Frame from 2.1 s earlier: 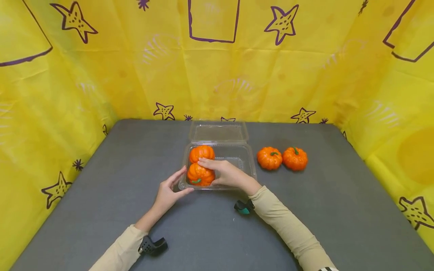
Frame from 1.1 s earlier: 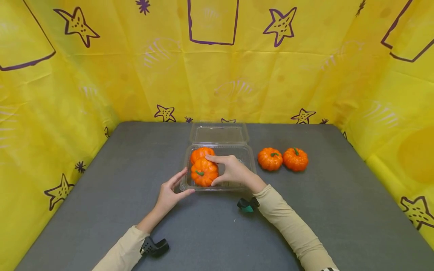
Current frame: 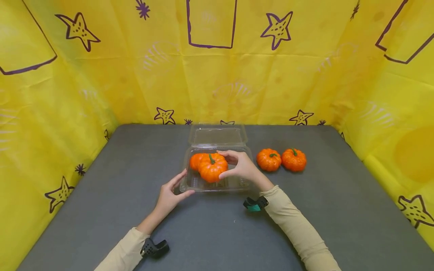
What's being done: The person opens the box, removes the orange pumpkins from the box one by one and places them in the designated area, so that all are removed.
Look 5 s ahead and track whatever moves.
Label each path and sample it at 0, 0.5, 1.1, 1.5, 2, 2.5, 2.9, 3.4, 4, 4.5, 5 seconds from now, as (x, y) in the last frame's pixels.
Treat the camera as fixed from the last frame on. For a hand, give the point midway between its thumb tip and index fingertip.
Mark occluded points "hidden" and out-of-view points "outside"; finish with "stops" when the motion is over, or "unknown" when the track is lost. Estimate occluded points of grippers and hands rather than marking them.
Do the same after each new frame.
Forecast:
small orange pumpkin: (213, 168) (229, 168) (253, 169) (260, 170) (271, 175) (273, 178) stops
right hand: (215, 167) (232, 166) (259, 168) (266, 172) (276, 177) (278, 181) (280, 182) (280, 182) (284, 176) (282, 164) (260, 158)

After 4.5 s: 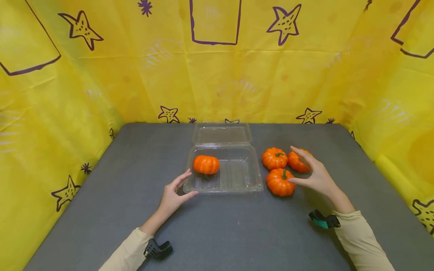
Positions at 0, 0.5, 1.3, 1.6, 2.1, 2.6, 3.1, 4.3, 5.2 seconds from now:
small orange pumpkin: (206, 165) (206, 165) (206, 165) (206, 165) (207, 164) (211, 161) (213, 160) (223, 166) (232, 165)
right hand: (289, 165) (265, 159) (216, 162) (204, 173) (203, 176) (209, 163) (213, 162) (223, 166) (234, 163)

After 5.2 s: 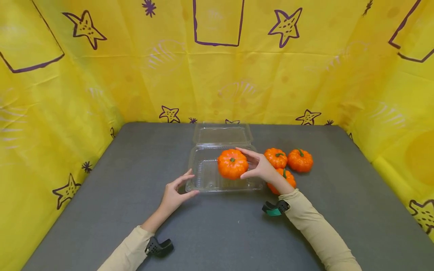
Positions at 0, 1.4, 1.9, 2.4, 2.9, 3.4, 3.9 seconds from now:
small orange pumpkin: (233, 164) (268, 173) (277, 171) (290, 166) (303, 168) (310, 173) (310, 178)
right hand: (235, 162) (272, 171) (282, 170) (295, 167) (310, 169) (316, 174) (316, 179)

